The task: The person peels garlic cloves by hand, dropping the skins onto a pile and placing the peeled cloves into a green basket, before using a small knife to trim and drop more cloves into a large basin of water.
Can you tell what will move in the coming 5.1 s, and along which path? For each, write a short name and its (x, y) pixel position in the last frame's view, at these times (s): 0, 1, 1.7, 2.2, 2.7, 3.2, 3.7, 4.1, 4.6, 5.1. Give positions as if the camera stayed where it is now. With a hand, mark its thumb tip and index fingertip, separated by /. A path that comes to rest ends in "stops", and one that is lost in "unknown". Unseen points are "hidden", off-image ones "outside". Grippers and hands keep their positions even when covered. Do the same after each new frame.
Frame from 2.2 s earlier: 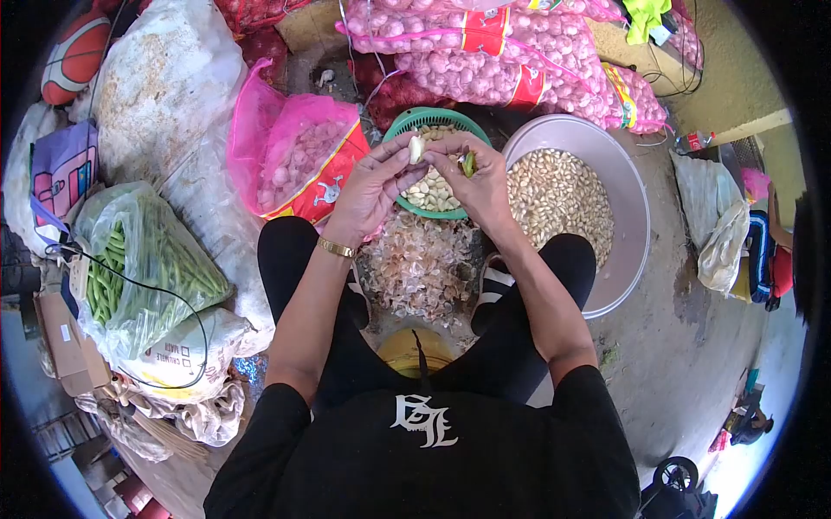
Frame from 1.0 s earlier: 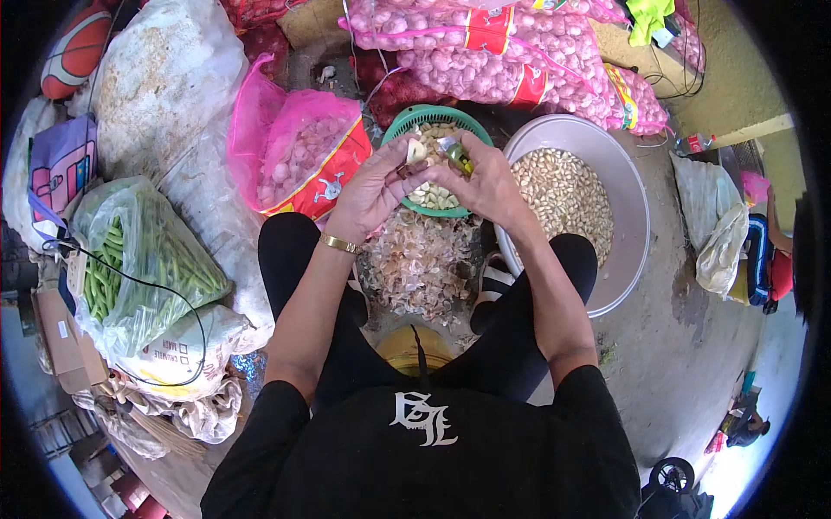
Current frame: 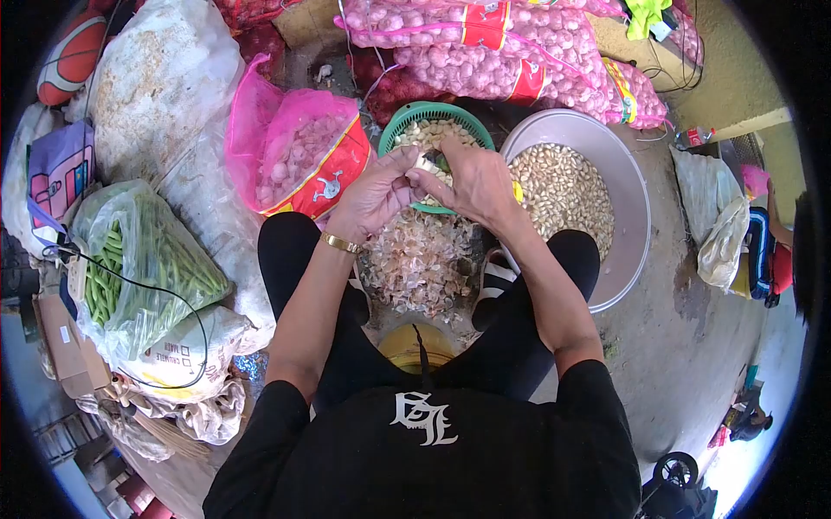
yellow-handled knife: (467, 170) (448, 170) (468, 186) (470, 182) (476, 207) (469, 191) (482, 172) (481, 176) stops
garlic clove: (425, 163) (423, 166) (425, 181) (427, 162) (394, 148) (410, 147) (430, 160) stops
left hand: (406, 154)/(419, 147) (408, 155)/(429, 154) (418, 170)/(434, 168) (408, 157)/(421, 155) (372, 141)/(390, 138) (397, 149)/(412, 134) (416, 158)/(430, 144) (418, 160)/(432, 150) stops
right hand: (415, 177)/(450, 161) (413, 179)/(432, 149) (421, 198)/(453, 176) (426, 179)/(453, 170) (424, 214)/(451, 195) (439, 179)/(451, 176) (431, 180)/(464, 152) (432, 183)/(459, 154) (429, 189)/(466, 168) (430, 190)/(465, 165)

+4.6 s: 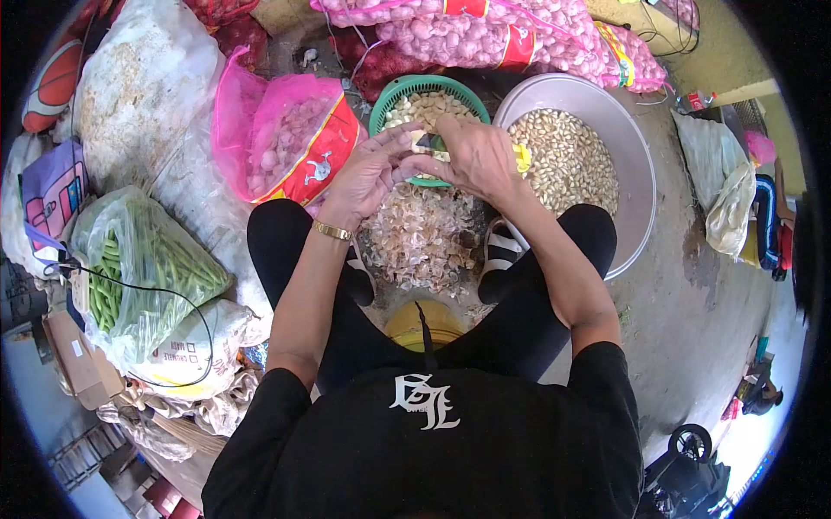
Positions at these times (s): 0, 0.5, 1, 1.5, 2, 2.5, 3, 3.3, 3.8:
yellow-handled knife: (473, 149) (473, 146) (462, 149) (463, 139) (492, 124) (469, 142) (478, 163) (486, 159) (486, 162)
garlic clove: (418, 139) (416, 135) (406, 128) (418, 131) (406, 129) (411, 132) (429, 139) (433, 140) (432, 150)
left hand: (402, 135)/(417, 126) (399, 133)/(414, 123) (389, 126)/(406, 117) (407, 132)/(411, 118) (398, 129)/(405, 114) (401, 127)/(407, 111) (415, 128)/(423, 119) (393, 171)/(394, 150) (435, 167)/(436, 150)
right hand: (413, 160)/(451, 135) (416, 161)/(451, 132) (438, 141)/(449, 130) (437, 141)/(443, 135) (473, 124)/(479, 127) (435, 141)/(437, 136) (435, 141)/(432, 136) (442, 147)/(442, 142) (443, 156)/(441, 150)

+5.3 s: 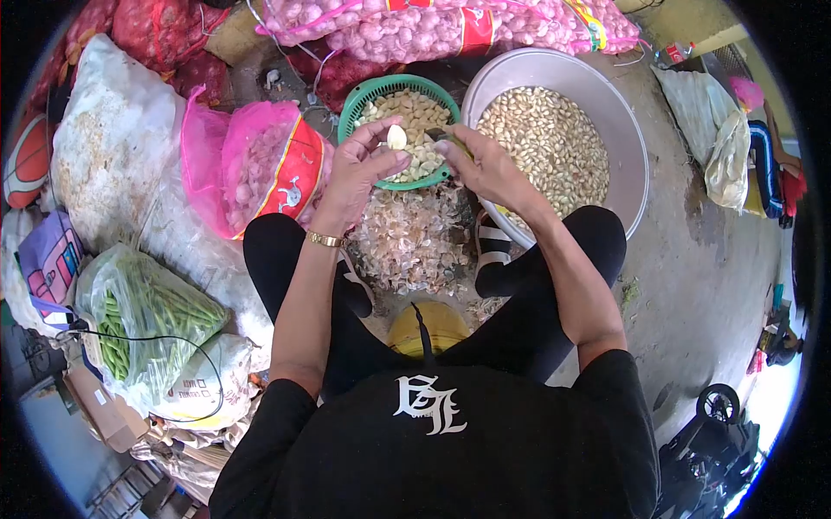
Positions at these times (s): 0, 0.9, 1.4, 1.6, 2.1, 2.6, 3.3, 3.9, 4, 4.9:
yellow-handled knife: (460, 149) (458, 157) (455, 157) (458, 161) (467, 170) (461, 174) (450, 198) (453, 204) (446, 201) (477, 239)
garlic clove: (396, 138) (424, 160) (416, 160) (418, 165) (420, 181) (409, 170) (378, 144) hidden hidden hidden
left hand: (400, 152)/(398, 122) (412, 163)/(422, 150) (398, 151)/(410, 150) (399, 153)/(409, 152) (405, 166)/(415, 159) (398, 157)/(405, 161) (358, 138)/(367, 133) (359, 143)/(360, 141) (353, 150)/(353, 146) (431, 322)/(407, 323)
right hand: (439, 152)/(443, 151) (428, 177)/(453, 151) (414, 178)/(444, 150) (415, 184)/(445, 155) (421, 197)/(449, 166) (413, 190)/(441, 169) (404, 216)/(433, 197) (420, 214)/(434, 196) (414, 213)/(427, 199) (466, 218)/(474, 215)

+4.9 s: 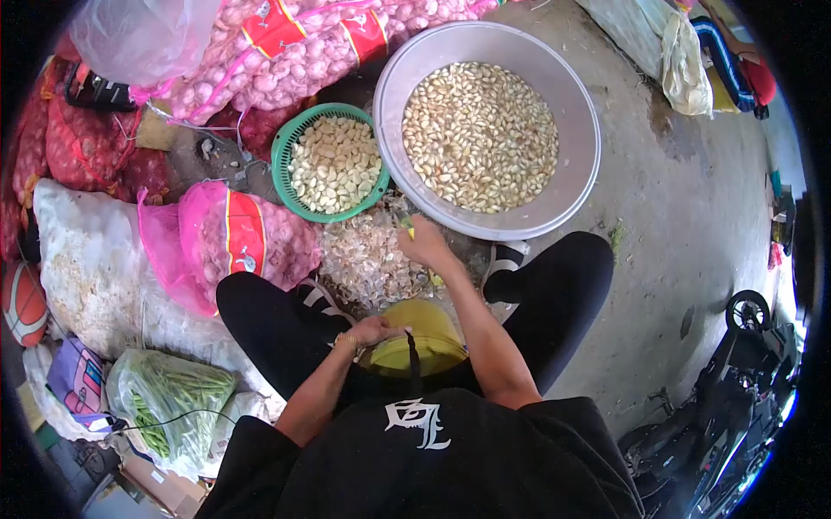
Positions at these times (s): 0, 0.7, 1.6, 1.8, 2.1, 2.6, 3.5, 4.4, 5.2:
yellow-handled knife: (419, 249) (427, 192) (516, 161) (504, 146) (490, 139) (491, 152) (456, 131) (449, 125) (465, 135)
yellow bucket: (415, 337) (423, 343) (434, 336) stops
left hand: (406, 335)/(390, 339) (417, 313)/(398, 320) (412, 202)/(408, 208) (417, 192)/(414, 192) (442, 138)/(442, 136) (448, 130)/(449, 131) (438, 158)/(432, 155) (418, 147)/(429, 152) (419, 145)/(431, 151)
right hand: (400, 234)/(411, 226) (398, 188)/(408, 164) (497, 154)/(503, 147) (484, 145)/(490, 136) (470, 135)/(477, 129) (479, 147)/(484, 142) (449, 133)/(450, 128) (434, 123)/(438, 122) (452, 135)/(456, 129)

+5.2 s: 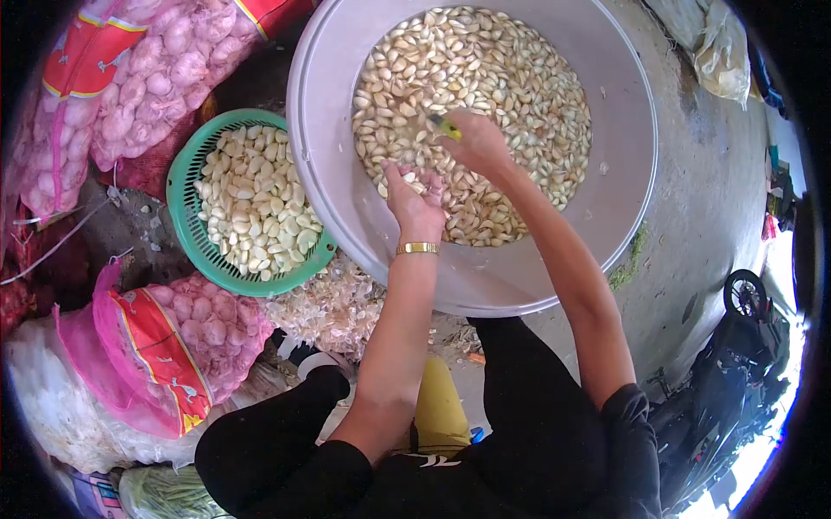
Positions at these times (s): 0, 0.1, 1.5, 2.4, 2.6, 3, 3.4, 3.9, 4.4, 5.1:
yellow-handled knife: (461, 135) (462, 144) (560, 167) (508, 109) (468, 46) (472, 68) (514, 146) (514, 39) (488, 55) (504, 79)
handful of garlic cloves: (414, 183) (414, 181) (424, 172) (439, 169) (437, 170) (437, 171) (443, 163) (449, 155) (451, 157) (442, 159)
left hand: (383, 160)/(405, 170) (382, 159)/(402, 168) (403, 138)/(417, 151) (425, 135)/(435, 150) (423, 137)/(433, 153) (424, 142)/(434, 151) (428, 134)/(439, 137) (436, 131)/(443, 130) (441, 132)/(445, 128) (429, 134)/(434, 130)
right hand: (439, 137)/(445, 124) (437, 144)/(438, 128) (545, 151)/(555, 149) (488, 94)/(489, 90) (466, 50)/(454, 35) (464, 71)/(460, 53) (474, 130)/(477, 123) (507, 40)/(501, 19) (473, 55)/(480, 41) (465, 61)/(471, 48)

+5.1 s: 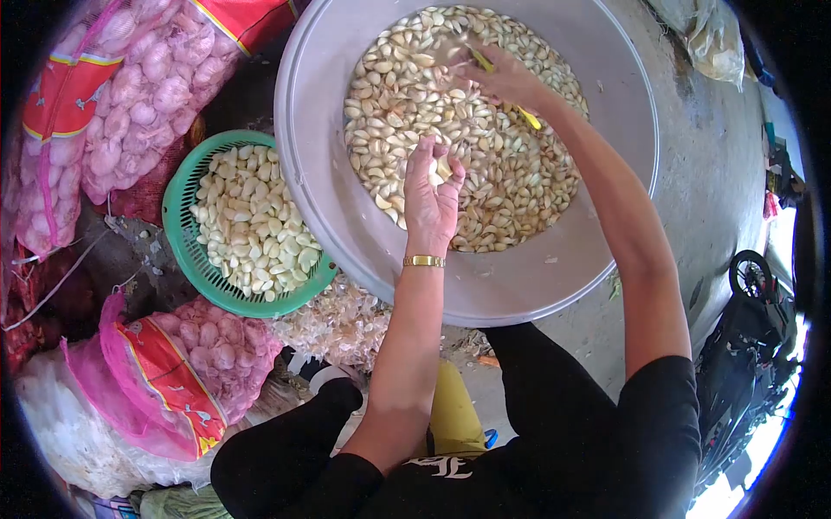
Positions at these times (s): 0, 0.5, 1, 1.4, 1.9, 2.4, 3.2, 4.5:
yellow-handled knife: (499, 80) (440, 52) (486, 132) (408, 70) (474, 114) (442, 93) (424, 88) outside
handful of garlic cloves: (440, 170) (430, 170) (430, 173) (436, 170) (428, 170) (432, 179) (427, 175) outside
left hand: (425, 145)/(430, 139) (407, 143)/(419, 146) (401, 142)/(418, 141) (414, 144)/(424, 148) (405, 145)/(415, 144) (409, 146)/(419, 144) (396, 148)/(419, 149) outside/(320, 514)
right hand: (457, 65)/(462, 50) (424, 55)/(426, 40) (434, 136)/(443, 127) (390, 73)/(389, 53) (416, 117)/(428, 105) (404, 89)/(405, 72) (400, 97)/(394, 72) outside

